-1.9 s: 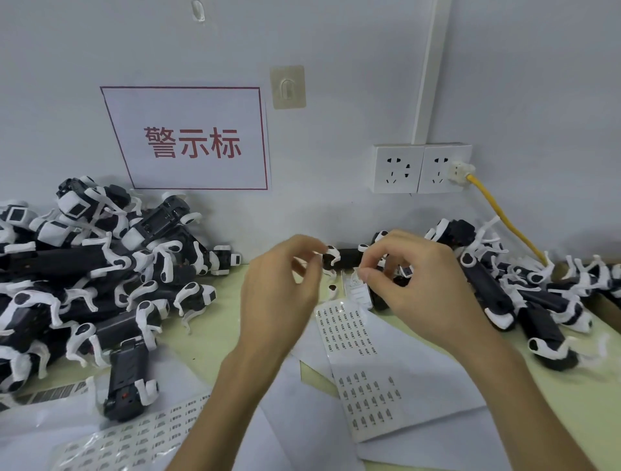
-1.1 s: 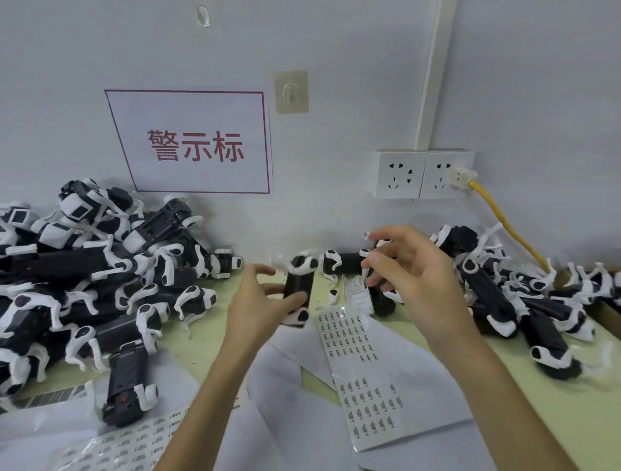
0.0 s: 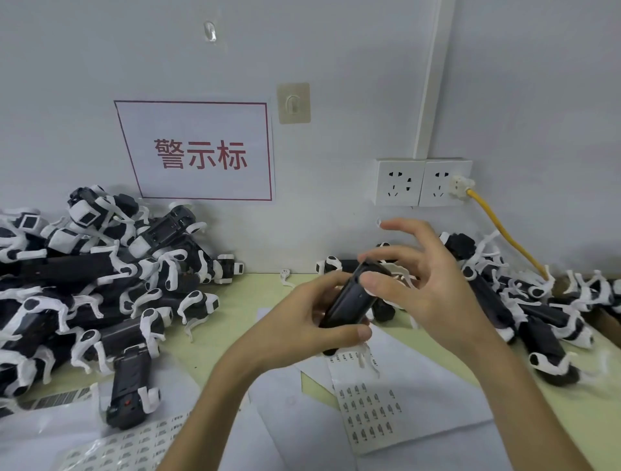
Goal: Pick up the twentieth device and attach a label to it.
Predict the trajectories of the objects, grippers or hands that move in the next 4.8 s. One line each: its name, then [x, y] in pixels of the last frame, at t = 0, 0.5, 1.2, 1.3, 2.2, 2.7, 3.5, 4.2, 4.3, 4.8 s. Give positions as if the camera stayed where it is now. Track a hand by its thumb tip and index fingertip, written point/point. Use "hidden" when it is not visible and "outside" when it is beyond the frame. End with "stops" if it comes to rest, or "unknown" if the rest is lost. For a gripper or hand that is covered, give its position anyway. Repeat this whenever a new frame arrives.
black and white robot dog toy: [351, 303] [333, 269] [339, 260] [341, 260] [343, 262] [342, 262] [344, 261] [362, 272] stops
small white label sticker: [379, 224] [409, 212] [361, 256] [360, 256] [361, 258] [361, 258] [359, 254] [364, 259] [365, 260] [369, 264]
left hand: [368, 329]/[369, 288] [358, 279]/[351, 271] [376, 294]/[354, 246] [377, 292]/[353, 243] [380, 291]/[348, 234] [378, 291]/[348, 233] [381, 296]/[363, 247] [395, 318]/[389, 270] stops
right hand: [367, 278]/[380, 223] [404, 233]/[411, 218] [363, 253]/[358, 258] [363, 253]/[358, 258] [365, 251]/[358, 255] [364, 251]/[356, 256] [363, 250]/[359, 269] [372, 257]/[388, 281] [374, 259]/[388, 281] [375, 265]/[393, 284]

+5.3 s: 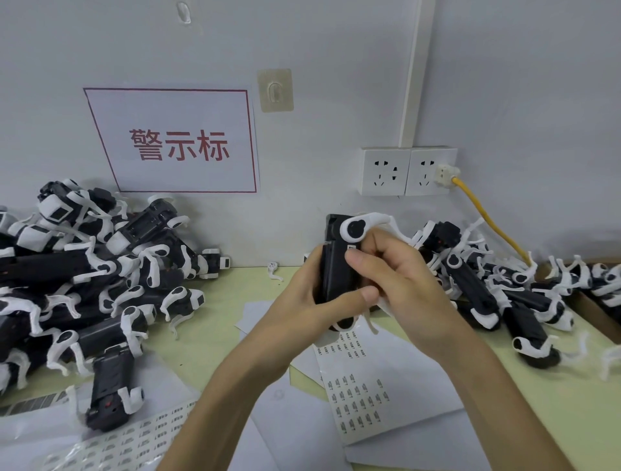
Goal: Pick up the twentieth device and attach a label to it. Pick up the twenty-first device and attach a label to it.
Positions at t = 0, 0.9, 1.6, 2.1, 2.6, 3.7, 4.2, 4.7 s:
black and white robot dog toy: [339, 267] [323, 258] [334, 322] hidden hidden hidden hidden hidden
black and white robot dog toy: [101, 337] [101, 337] [101, 337] [101, 337] hidden [230, 244] [291, 254] [304, 270]
small white label sticker: [351, 250] hidden [353, 316] hidden hidden hidden hidden hidden
left hand: [376, 292]/[365, 257] [336, 257]/[341, 251] [348, 294]/[337, 281] [242, 243]/[242, 236] [174, 330]/[151, 311] [209, 251]/[214, 223] [261, 263]/[270, 226] [289, 262]/[305, 241]
right hand: [349, 253]/[370, 274] [331, 252]/[330, 274] [357, 303]/[341, 296] unknown

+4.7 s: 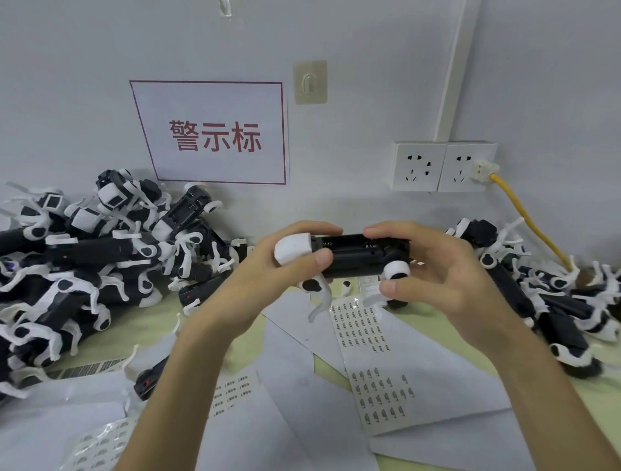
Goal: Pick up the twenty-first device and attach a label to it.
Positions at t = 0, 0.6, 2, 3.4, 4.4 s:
black and white robot dog toy: [347, 256] [360, 269] [285, 255] [336, 254] [334, 263]
white label sheet: [393, 363] [393, 363] [388, 359] [387, 321] [396, 317]
left hand: [325, 251]/[338, 232] [339, 236]/[352, 265] [302, 237]/[316, 254] [359, 257]/[367, 255] [346, 263]/[362, 259]
right hand: [381, 289]/[369, 234] [371, 274]/[342, 237] [401, 311]/[399, 305] [374, 268]/[371, 255] [375, 271]/[375, 270]

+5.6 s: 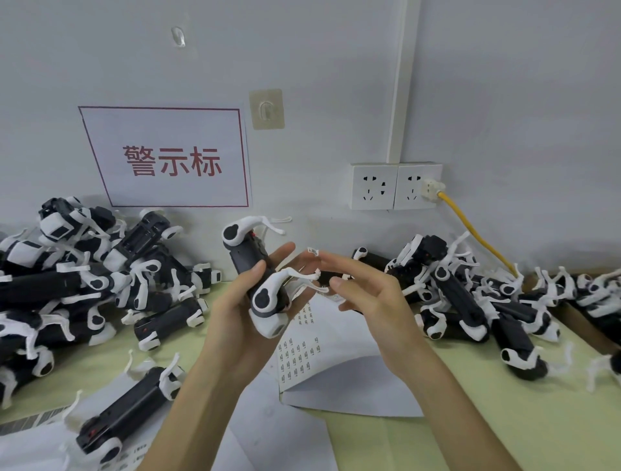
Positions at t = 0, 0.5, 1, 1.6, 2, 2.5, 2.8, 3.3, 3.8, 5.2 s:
black and white robot dog toy: [256, 274] [278, 278] [282, 281] [284, 280] [295, 282] [302, 282] [302, 280] [303, 276] [305, 275] [285, 270]
small white label sticker: [312, 252] [333, 275] [333, 283] [317, 262] [318, 267] [321, 267] [322, 266] [323, 265] hidden hidden
left hand: [268, 260]/[293, 247] [300, 286]/[315, 262] [305, 288]/[315, 268] [317, 282]/[314, 282] [329, 286]/[325, 277] [339, 286]/[327, 279] [338, 284]/[326, 276] [337, 283]/[324, 267] [339, 282]/[324, 268] [323, 272]/[326, 273]
right hand: [331, 280]/[320, 253] [338, 276]/[333, 271] [334, 288]/[338, 284] [341, 259]/[320, 269] [323, 266]/[320, 268] [322, 262]/[321, 265] [325, 261]/[322, 266] [326, 260]/[324, 266] [329, 262]/[328, 267] [317, 267]/[294, 238]

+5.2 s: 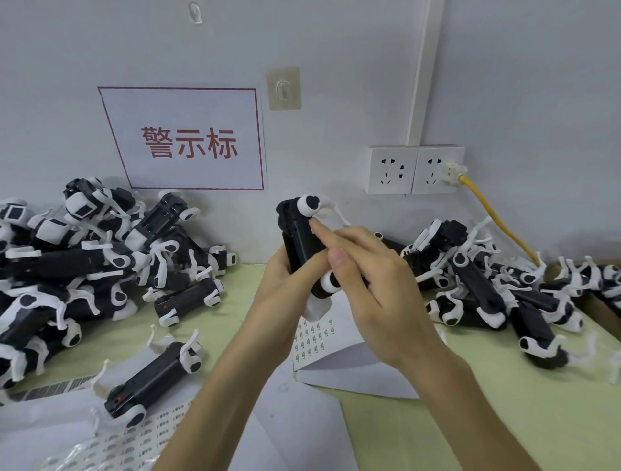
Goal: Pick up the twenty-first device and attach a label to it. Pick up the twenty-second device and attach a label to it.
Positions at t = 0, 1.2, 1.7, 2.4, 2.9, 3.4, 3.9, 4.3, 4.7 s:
black and white robot dog toy: [305, 248] [303, 247] [315, 262] [377, 288] outside hidden hidden hidden hidden
white label sheet: [335, 325] [335, 325] [335, 325] [335, 325] [335, 325] [335, 325] [327, 304] [321, 306] [333, 298]
left hand: [342, 252]/[344, 254] [341, 257]/[323, 261] [347, 269]/[333, 259] [291, 243]/[326, 270] [278, 251]/[297, 259] [292, 297]/[287, 300] [303, 311]/[283, 304] [305, 311]/[311, 294] [329, 299]/[340, 277]
right hand: [336, 247]/[313, 218] [348, 250]/[326, 226] [372, 243]/[341, 251] [409, 265]/[398, 261] outside/[600, 202] [365, 325]/[354, 280] [339, 321]/[329, 320] [333, 304]/[329, 300] [330, 281]/[334, 268]

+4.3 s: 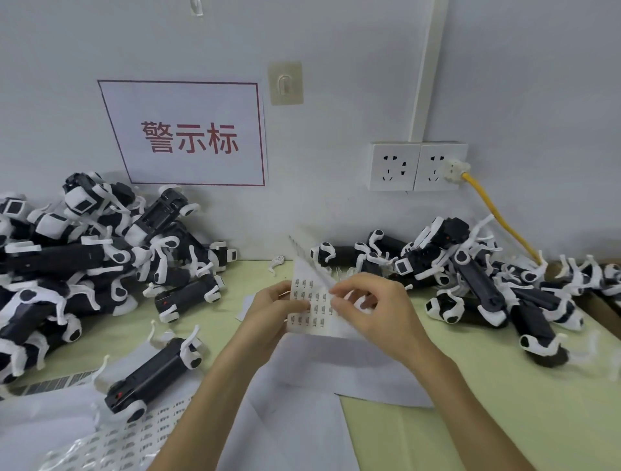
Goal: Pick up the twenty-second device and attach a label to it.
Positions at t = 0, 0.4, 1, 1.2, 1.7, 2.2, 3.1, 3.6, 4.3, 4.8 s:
white label sheet: [322, 303] [334, 295] [335, 305] [331, 307] [337, 299] [336, 302] [336, 339] stops
small white label sticker: hidden hidden hidden hidden hidden [329, 275] [336, 236] [352, 236] [344, 259] [338, 262]
left hand: [305, 308]/[312, 291] [330, 296]/[341, 274] [323, 263]/[337, 280] [321, 263]/[330, 277] [323, 266]/[336, 277] [321, 266]/[335, 279] [329, 242]/[339, 242] [323, 243]/[329, 249] [301, 244]/[299, 233] [198, 343]/[198, 325]
right hand: [334, 301]/[330, 297] [331, 278]/[336, 265] [337, 280]/[333, 275] [332, 279]/[331, 275] [336, 275]/[337, 275] [338, 274]/[337, 277] [363, 251]/[336, 236] [359, 246]/[355, 235] [351, 261]/[351, 261] [342, 266]/[340, 266]

